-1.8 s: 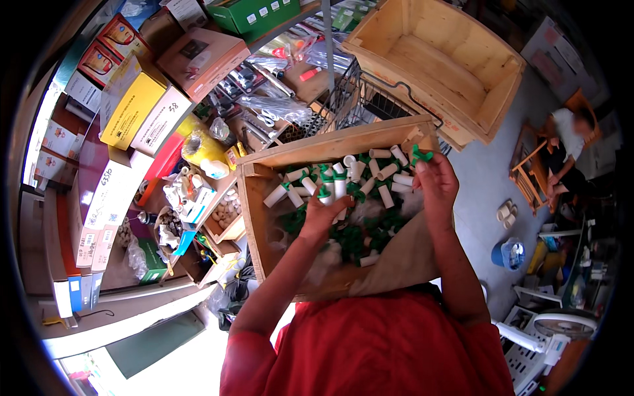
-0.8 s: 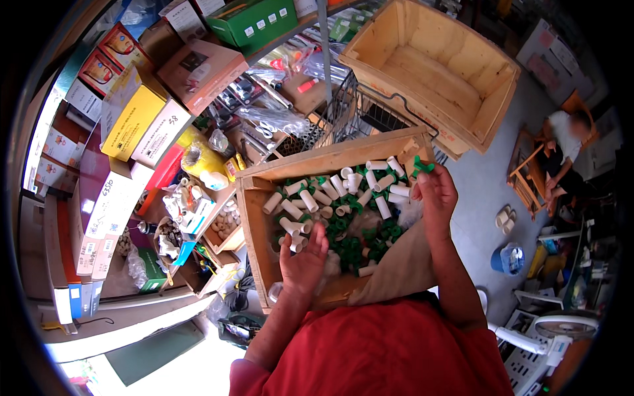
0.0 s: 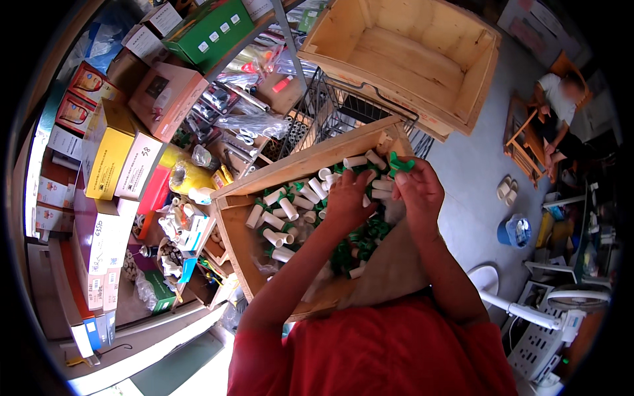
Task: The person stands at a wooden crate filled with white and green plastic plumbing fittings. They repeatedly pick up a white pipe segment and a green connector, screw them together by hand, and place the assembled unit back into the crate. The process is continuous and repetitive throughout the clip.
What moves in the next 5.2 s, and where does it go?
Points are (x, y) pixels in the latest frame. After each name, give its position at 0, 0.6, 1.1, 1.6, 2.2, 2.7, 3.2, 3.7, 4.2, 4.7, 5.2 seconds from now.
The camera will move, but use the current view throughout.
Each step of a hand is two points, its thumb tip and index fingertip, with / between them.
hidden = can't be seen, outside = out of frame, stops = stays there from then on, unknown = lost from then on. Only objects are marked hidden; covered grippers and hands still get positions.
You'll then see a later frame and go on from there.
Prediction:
green plastic connector: (400, 164) (398, 166) (397, 162) (393, 162) (390, 159) (389, 156) (388, 155) (387, 153) (384, 151) (385, 153) (378, 154)
handful of white and green fittings: hidden (371, 160) (354, 197) (320, 212) (305, 225) (302, 233) (295, 239) (285, 242) (282, 246) (272, 230) (272, 230)
left hand: (372, 203)/(369, 174) (386, 182)/(387, 171) (351, 220)/(358, 200) (330, 224)/(323, 206) (309, 216)/(317, 213) (314, 240)/(308, 221) (309, 246)/(292, 209) (297, 241)/(292, 219) (283, 249)/(283, 233) (337, 207)/(342, 192) (356, 196)/(355, 181)
right hand: (397, 177)/(400, 160) (397, 176)/(398, 159) (395, 172)/(397, 159) (391, 172)/(394, 158) (388, 169)/(392, 156) (388, 167)/(391, 153) (387, 167)/(390, 153) (385, 165)/(389, 151) (382, 162)/(387, 149) (382, 164)/(385, 151) (375, 166)/(380, 150)

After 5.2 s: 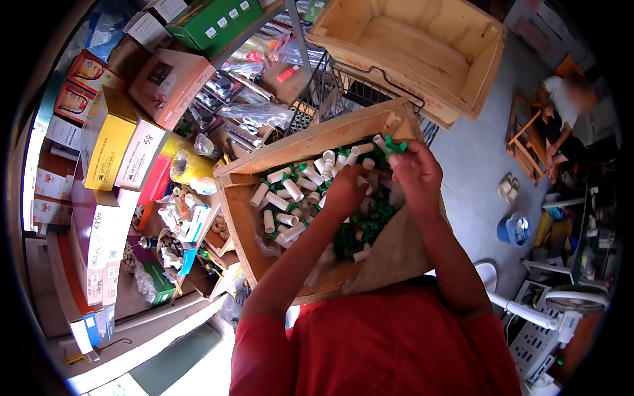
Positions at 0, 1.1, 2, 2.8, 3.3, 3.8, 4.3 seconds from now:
green plastic connector: (394, 148) (378, 147) (374, 140) (365, 131) stops
white pipe segment: (365, 185) (352, 214) (361, 214) (350, 199) (344, 190) (346, 185) (355, 192)
left hand: (365, 188)/(365, 174) (359, 213)/(352, 201) (370, 217)/(347, 177) (360, 199)/(339, 170) (351, 194)/(341, 177) (354, 191)/(347, 176) (364, 200)/(357, 184)
right hand: (391, 159)/(396, 143) (377, 158)/(382, 149) (373, 151)/(380, 140) (365, 142)/(371, 133) stops

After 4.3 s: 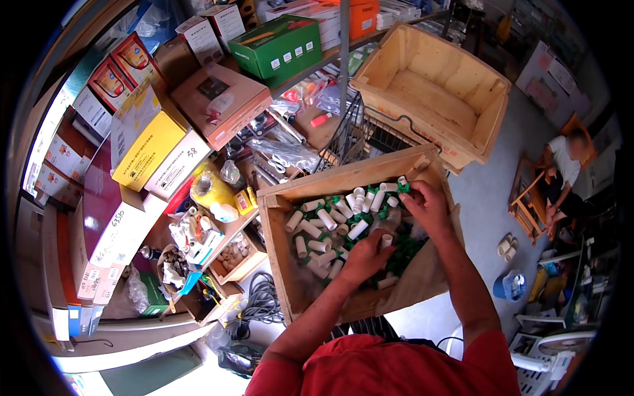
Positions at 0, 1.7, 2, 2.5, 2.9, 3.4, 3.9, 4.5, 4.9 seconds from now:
green plastic connector: (403, 186) (379, 212) (379, 213) (384, 200) (385, 204) (381, 205) (402, 183) (389, 196) (386, 199)
white pipe segment: (385, 242) (350, 231) (350, 232) (361, 224) (366, 222) (369, 222) (389, 202) (378, 211) (377, 214)
left hand: (392, 249)/(387, 235) (358, 238)/(349, 227) (358, 239)/(349, 228) (368, 233)/(361, 221) (374, 231)/(371, 215) (378, 232)/(373, 219) (398, 210)/(385, 199) (388, 219)/(377, 208) (387, 220)/(379, 207)
right hand: (402, 196)/(407, 189) (378, 226)/(383, 211) (379, 225)/(383, 209) (384, 213)/(386, 199) (390, 213)/(384, 204) (386, 213)/(381, 202) (405, 191)/(400, 182) (393, 204)/(390, 192) (389, 208)/(386, 193)

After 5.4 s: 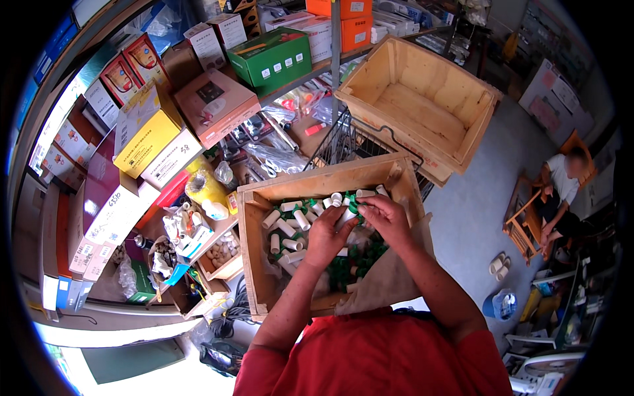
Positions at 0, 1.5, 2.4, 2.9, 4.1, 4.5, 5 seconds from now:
green plastic connector: (355, 205) (358, 204) (357, 199) (354, 200) (344, 205) (332, 199) (326, 194)
white pipe segment: (346, 218) (347, 219) (349, 210) (351, 211) (345, 216) (333, 209) (328, 204)
left hand: (355, 223)/(347, 210) (344, 213)/(352, 219) (348, 213)/(353, 216) (350, 215)/(355, 213) (349, 217)/(345, 215) (340, 209)/(335, 212) (332, 205)/(331, 205)
right hand: (361, 211)/(358, 200) (370, 205)/(363, 189) (371, 198)/(365, 195) (365, 207)/(361, 199) (368, 202)/(364, 193) (379, 195)/(381, 178) (382, 192)/(382, 177)

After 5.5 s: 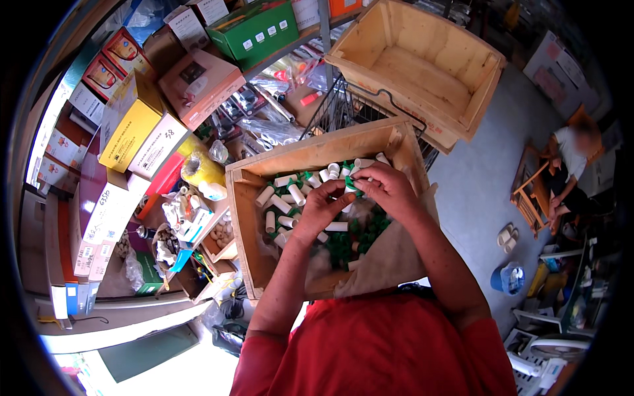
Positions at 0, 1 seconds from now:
green plastic connector: (352, 184) (311, 175)
white pipe segment: (348, 194) (315, 185)
left hand: (355, 197)/(352, 192) (321, 182)/(313, 173)
right hand: (358, 185)/(358, 176) (371, 166)/(369, 159)

